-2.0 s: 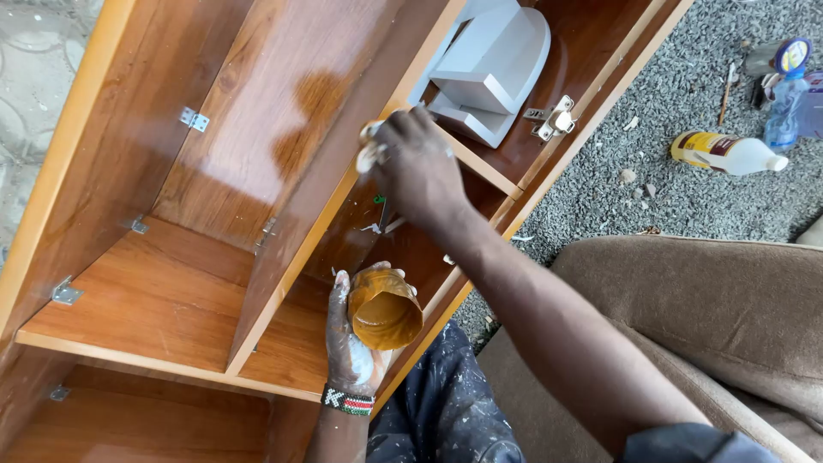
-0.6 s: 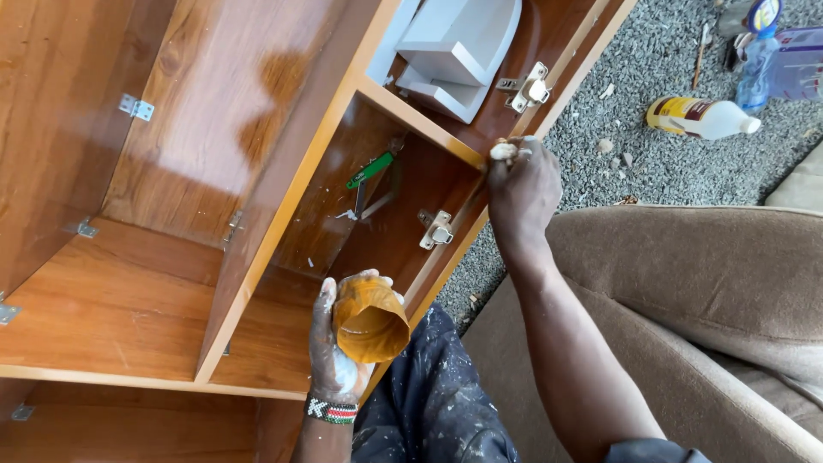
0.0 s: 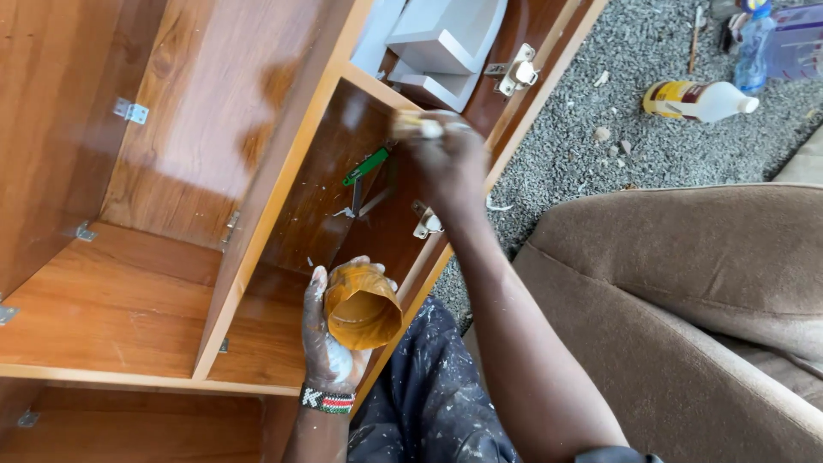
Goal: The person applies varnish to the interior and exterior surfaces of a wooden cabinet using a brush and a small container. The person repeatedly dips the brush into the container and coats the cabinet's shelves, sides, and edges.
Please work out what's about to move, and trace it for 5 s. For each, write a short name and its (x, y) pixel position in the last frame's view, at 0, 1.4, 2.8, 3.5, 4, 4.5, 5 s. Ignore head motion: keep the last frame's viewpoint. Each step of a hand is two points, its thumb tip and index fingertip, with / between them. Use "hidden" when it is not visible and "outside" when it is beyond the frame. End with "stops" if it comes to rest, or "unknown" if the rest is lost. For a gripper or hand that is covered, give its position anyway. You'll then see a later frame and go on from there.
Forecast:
small cut plastic varnish cup: (363, 307) (453, 265) (479, 186) (505, 86) (511, 81) (539, 63) (512, 104)
small yellow-handled varnish brush: (414, 126) (490, 286) (592, 140) outside (523, 144) outside (567, 64)
left hand: (315, 273)/(364, 263) (405, 229)/(450, 223) (437, 132)/(459, 137) (468, 29)/(503, 49) (473, 21)/(508, 39) outside/(534, 24) (482, 44)/(507, 51)
right hand: (414, 131)/(409, 124) (484, 294)/(482, 276) (598, 137)/(589, 133) outside (536, 148)/(523, 134) outside (570, 76)/(564, 91)

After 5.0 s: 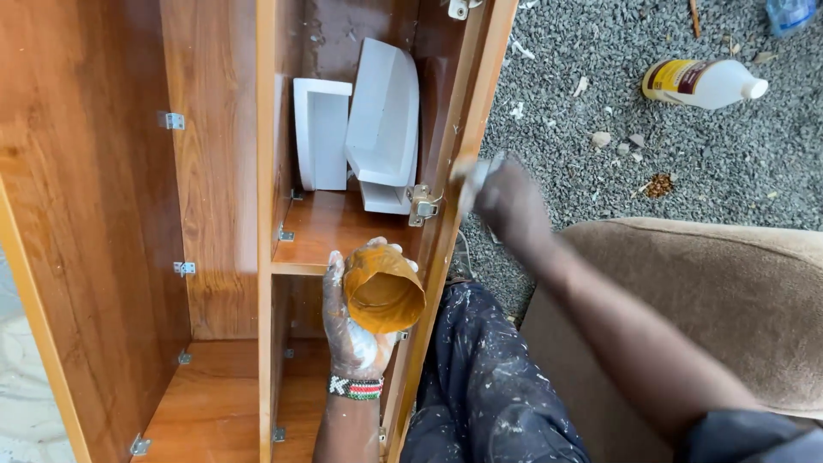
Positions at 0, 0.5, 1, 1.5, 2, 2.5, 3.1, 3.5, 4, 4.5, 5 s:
small cut plastic varnish cup: (383, 291) (379, 311) (434, 211) (454, 43) (448, 72) (412, 102) (430, 82) (547, 9) (571, 20) (586, 18) (592, 14)
small yellow-handled varnish brush: (471, 176) (439, 289) outside (495, 109) outside outside outside (594, 3) (603, 29) (640, 35) (649, 23)
left hand: (342, 256)/(372, 241) (326, 287)/(373, 265) (373, 170)/(420, 160) outside (380, 21)/(445, 19) (341, 59)/(410, 49) (388, 34)/(427, 27) outside outside outside outside
right hand: (474, 190)/(478, 197) (452, 288)/(442, 283) outside (522, 97)/(515, 104) outside outside outside (623, 44)/outside (623, 44)/(608, 8) (648, 32)/(616, 40) (662, 14)/(626, 21)

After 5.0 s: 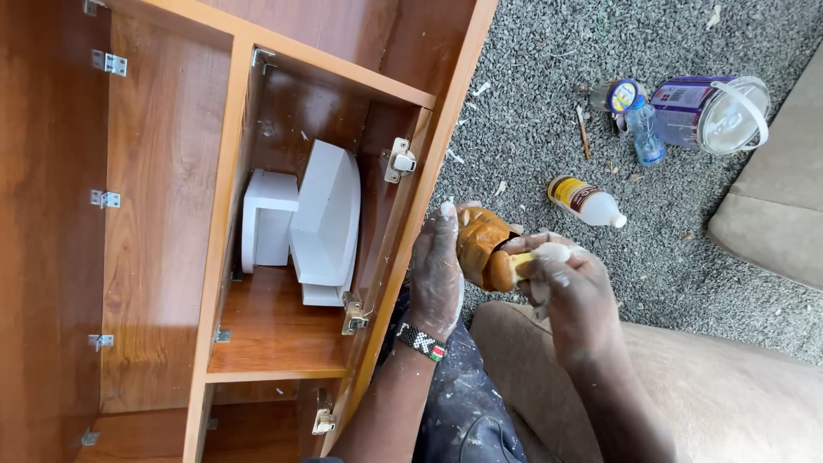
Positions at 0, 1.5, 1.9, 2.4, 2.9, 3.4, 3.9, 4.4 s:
small cut plastic varnish cup: (485, 244) (362, 244) (362, 254) (394, 217) (509, 19) (455, 22) (481, 33) outside
small yellow-handled varnish brush: (518, 265) (408, 284) (485, 29) (442, 159) outside outside outside outside
left hand: (453, 206)/(478, 206) (310, 223)/(348, 209) (309, 231)/(348, 214) (330, 183)/(374, 169) outside outside outside outside
right hand: (525, 263)/(506, 256) (429, 271)/(419, 276) (476, 42)/(483, 46) (452, 170)/(433, 152) outside outside outside outside

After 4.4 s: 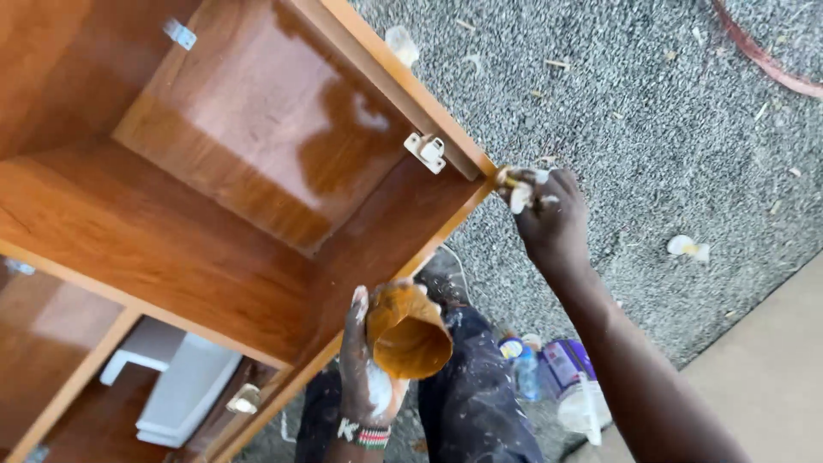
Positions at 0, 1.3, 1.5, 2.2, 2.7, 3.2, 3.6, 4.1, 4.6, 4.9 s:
small cut plastic varnish cup: (408, 332) (368, 246) (395, 247) (392, 218) (338, 112) outside (340, 10) outside outside outside
small yellow-handled varnish brush: (513, 186) outside outside (522, 162) outside outside outside outside outside outside
left hand: (355, 295)/(409, 286) (289, 236)/(342, 198) (323, 234)/(373, 199) (322, 194)/(379, 166) (255, 108)/(290, 61) (281, 51)/outside (270, 73)/outside outside outside outside
right hand: (521, 187)/(522, 189) outside outside/(384, 12) (514, 168)/(519, 161) outside outside outside outside outside outside

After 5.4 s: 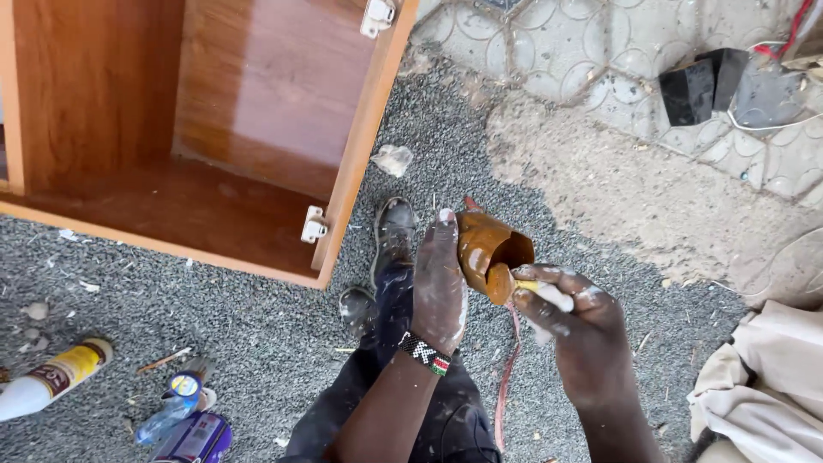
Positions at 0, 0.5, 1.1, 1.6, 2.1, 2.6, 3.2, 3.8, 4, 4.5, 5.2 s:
small cut plastic varnish cup: (492, 251) (493, 342) (509, 404) (351, 335) (308, 321) (284, 289) (302, 290) (276, 301) (283, 297) (301, 298) (314, 294)
small yellow-handled varnish brush: (522, 287) (513, 367) (538, 427) (420, 319) (364, 268) (362, 278) (357, 278) (348, 266) (351, 263) (357, 248) (359, 231)
left hand: (447, 215)/(476, 209) (453, 313)/(485, 313) (472, 385)/(499, 383) (320, 339)/(334, 330) (272, 327)/(298, 311) (253, 293)/(273, 283) (268, 297)/(284, 283) (247, 308)/(263, 295) (253, 300)/(272, 289) (276, 290)/(297, 286) (293, 288)/(314, 278)
right hand: (521, 297)/(514, 283) (513, 369)/(502, 372) (539, 437)/(526, 440) (422, 331)/(418, 309) (362, 271)/(361, 258) (361, 278)/(361, 269) (353, 281)/(361, 272) (345, 268)/(346, 261) (347, 267)/(348, 261) (350, 250)/(352, 243) (353, 234)/(354, 228)

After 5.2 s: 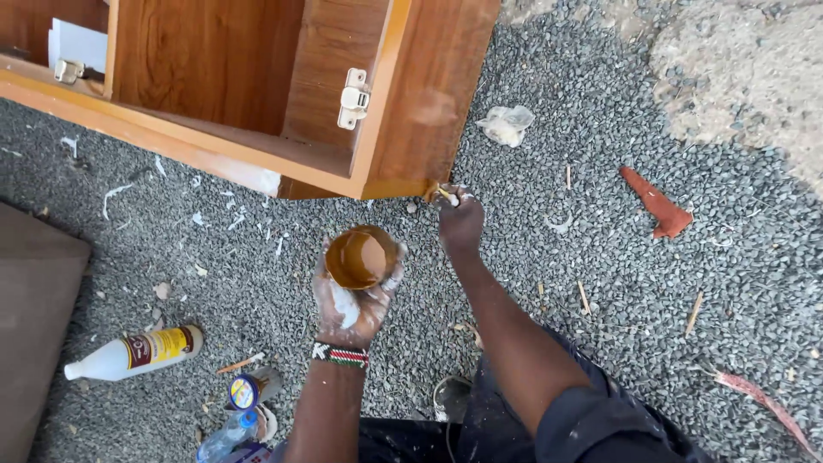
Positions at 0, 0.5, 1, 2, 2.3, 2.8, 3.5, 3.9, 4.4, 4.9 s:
small cut plastic varnish cup: (361, 257) (343, 259) (369, 254) (388, 248) (377, 247) (349, 238) (326, 275) (292, 258) (380, 236) (470, 199)
small yellow-handled varnish brush: (442, 193) (430, 198) (462, 191) (456, 192) (454, 193) (443, 193) (384, 157) (341, 171) (439, 227) (467, 232)
left hand: (331, 238)/(366, 234) (315, 246)/(343, 241) (337, 235)/(380, 230) (358, 227)/(388, 225) (347, 231)/(379, 227) (318, 231)/(346, 221) (281, 283)/(307, 269) (242, 275)/(274, 256) (342, 235)/(361, 227) (423, 167)/(459, 173)
right hand: (433, 195)/(436, 190) (421, 199)/(420, 195) (458, 189)/(459, 178) (451, 194)/(445, 187) (450, 198)/(447, 194) (439, 194)/(433, 188) (367, 153)/(382, 139) (341, 204)/(356, 172) (455, 269)/(461, 231) (490, 256)/(477, 217)

